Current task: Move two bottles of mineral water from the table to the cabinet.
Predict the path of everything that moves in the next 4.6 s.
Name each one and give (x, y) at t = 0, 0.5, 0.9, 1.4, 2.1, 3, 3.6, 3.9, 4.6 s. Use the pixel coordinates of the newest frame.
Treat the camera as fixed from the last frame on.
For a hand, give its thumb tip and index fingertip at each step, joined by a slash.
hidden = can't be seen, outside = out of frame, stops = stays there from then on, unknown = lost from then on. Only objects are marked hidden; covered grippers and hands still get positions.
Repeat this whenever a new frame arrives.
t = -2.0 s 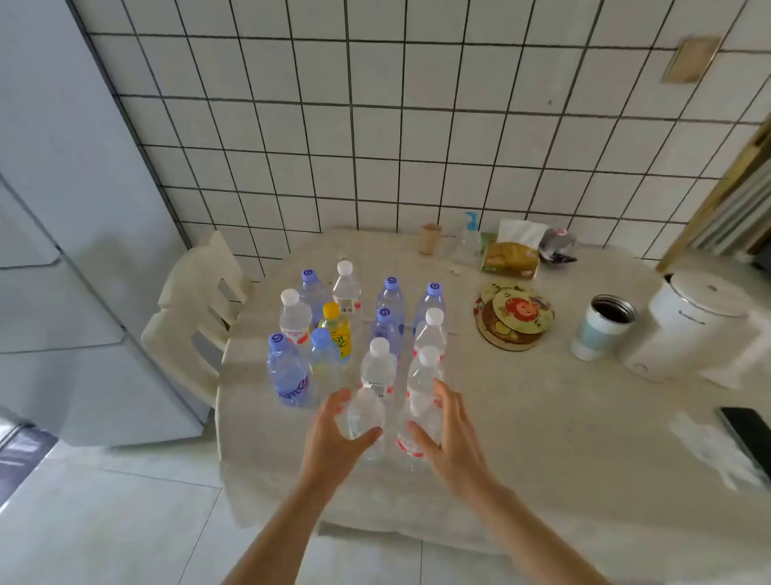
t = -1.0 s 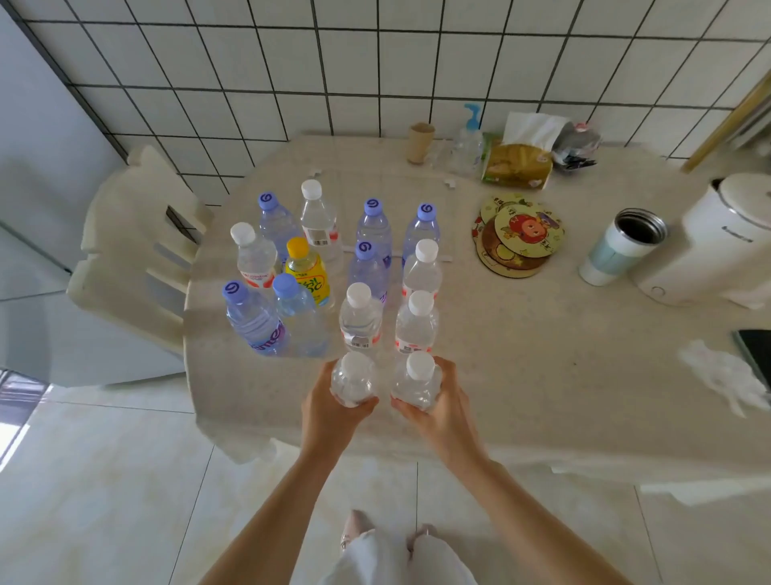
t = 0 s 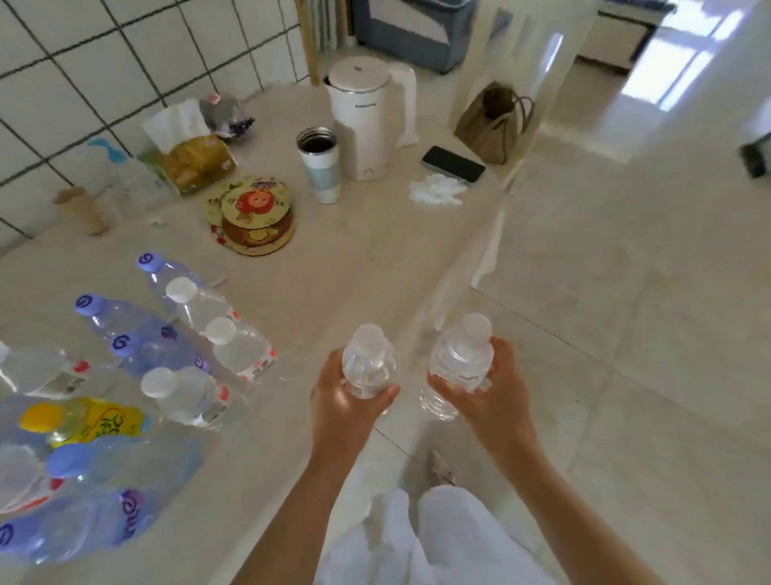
clear water bottle with white cap and white label: (369, 363) (560, 431) outside outside hidden hidden hidden hidden hidden
clear water bottle with white cap and red-patterned label: (458, 365) (663, 517) outside outside hidden hidden hidden hidden hidden
left hand: (400, 389)/(365, 356) (569, 480)/(563, 430) outside outside unknown
right hand: (428, 382)/(471, 342) (626, 511)/(702, 508) outside outside unknown

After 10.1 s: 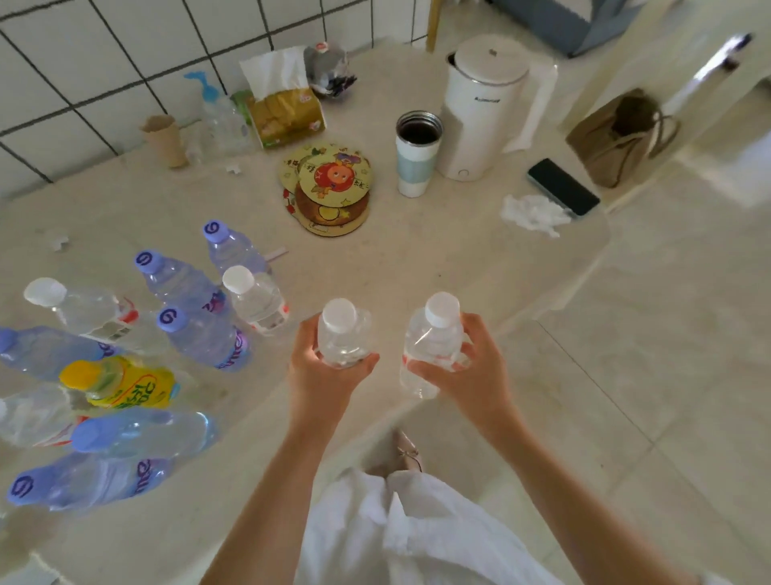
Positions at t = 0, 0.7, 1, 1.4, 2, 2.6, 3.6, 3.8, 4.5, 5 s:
clear water bottle with white cap and red-white label: (343, 335) (547, 465) outside outside hidden hidden hidden hidden hidden hidden
clear water bottle with white cap and red-white label: (431, 344) (619, 579) outside outside hidden hidden hidden hidden hidden hidden
left hand: (377, 357)/(337, 321) (545, 521)/(547, 445) outside outside unknown
right hand: (406, 366)/(440, 322) (576, 571)/(662, 577) outside outside unknown

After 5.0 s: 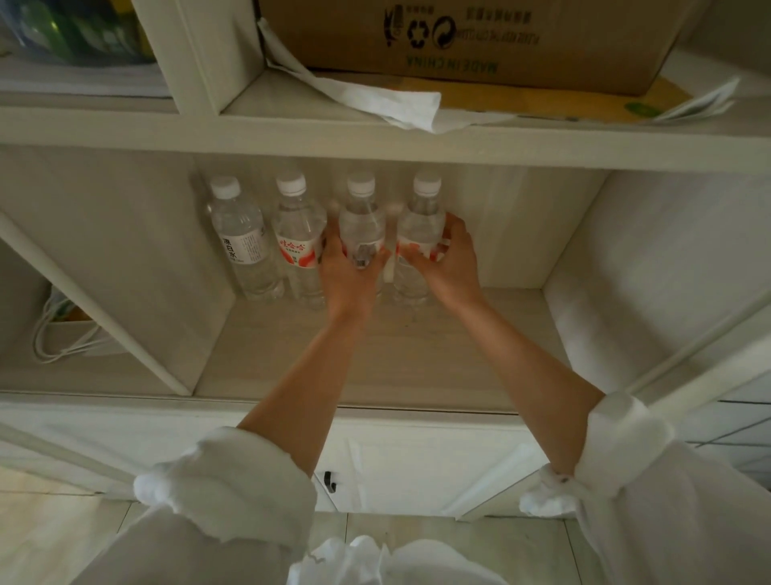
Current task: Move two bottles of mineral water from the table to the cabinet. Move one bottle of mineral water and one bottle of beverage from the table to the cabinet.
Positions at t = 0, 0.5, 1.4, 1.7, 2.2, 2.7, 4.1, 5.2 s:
left hand: (394, 245)/(333, 210) (361, 279)/(343, 256) outside outside unknown
right hand: (401, 246)/(431, 220) (424, 261)/(444, 243) outside outside unknown

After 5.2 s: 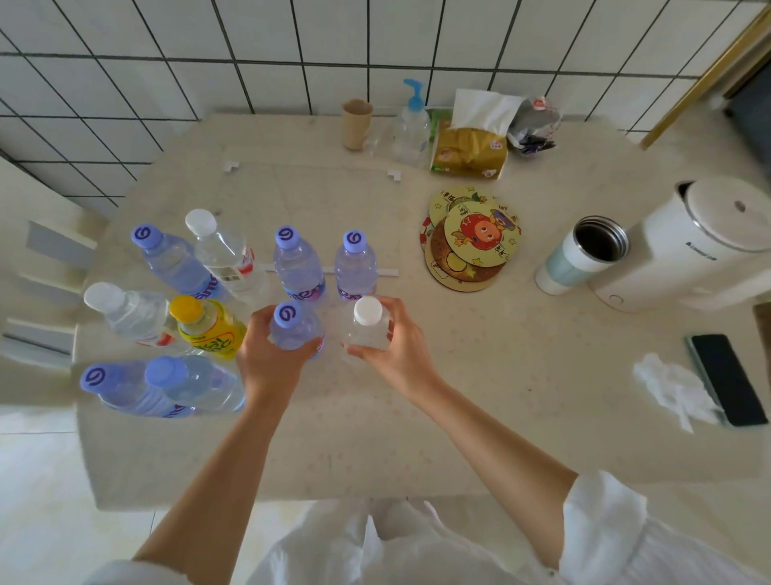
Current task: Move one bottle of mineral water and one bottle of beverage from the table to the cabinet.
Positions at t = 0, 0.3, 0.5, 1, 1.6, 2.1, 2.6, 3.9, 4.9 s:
blue Ganten bottle with blue cap: (295, 327) (322, 326) (362, 326) (449, 382) outside hidden hidden hidden hidden
clear water bottle with white cap and red-white label: (369, 326) (407, 333) (444, 346) (520, 448) outside hidden hidden hidden hidden
left hand: (320, 338)/(284, 312) (347, 339)/(313, 309) (386, 343)/(358, 307) (465, 411)/(449, 359) outside outside unknown
right hand: (345, 350)/(370, 303) (382, 356)/(416, 312) (416, 365)/(458, 327) (486, 449)/(545, 438) outside unknown

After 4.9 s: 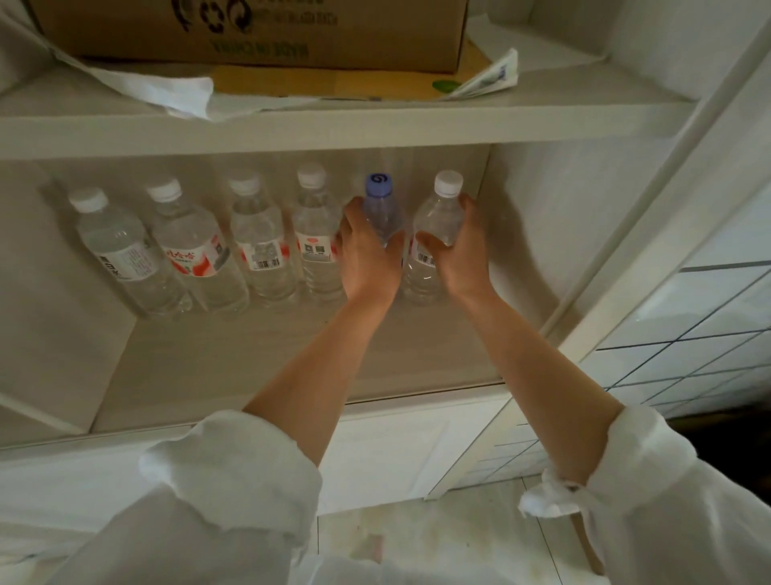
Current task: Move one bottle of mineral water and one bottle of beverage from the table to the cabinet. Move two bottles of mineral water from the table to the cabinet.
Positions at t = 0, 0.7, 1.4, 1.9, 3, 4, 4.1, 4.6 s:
blue Ganten bottle with blue cap: (382, 226) (382, 227) (382, 237) (401, 258) hidden hidden hidden hidden
clear water bottle with white cap and red-white label: (434, 236) (433, 225) (432, 224) (452, 243) hidden hidden hidden hidden
left hand: (401, 231)/(360, 201) (401, 237)/(366, 215) (382, 262)/(355, 228) (372, 373)/(359, 363) unknown
right hand: (417, 236)/(452, 199) (421, 228)/(455, 187) (422, 254)/(441, 228) (429, 367)/(429, 334) unknown

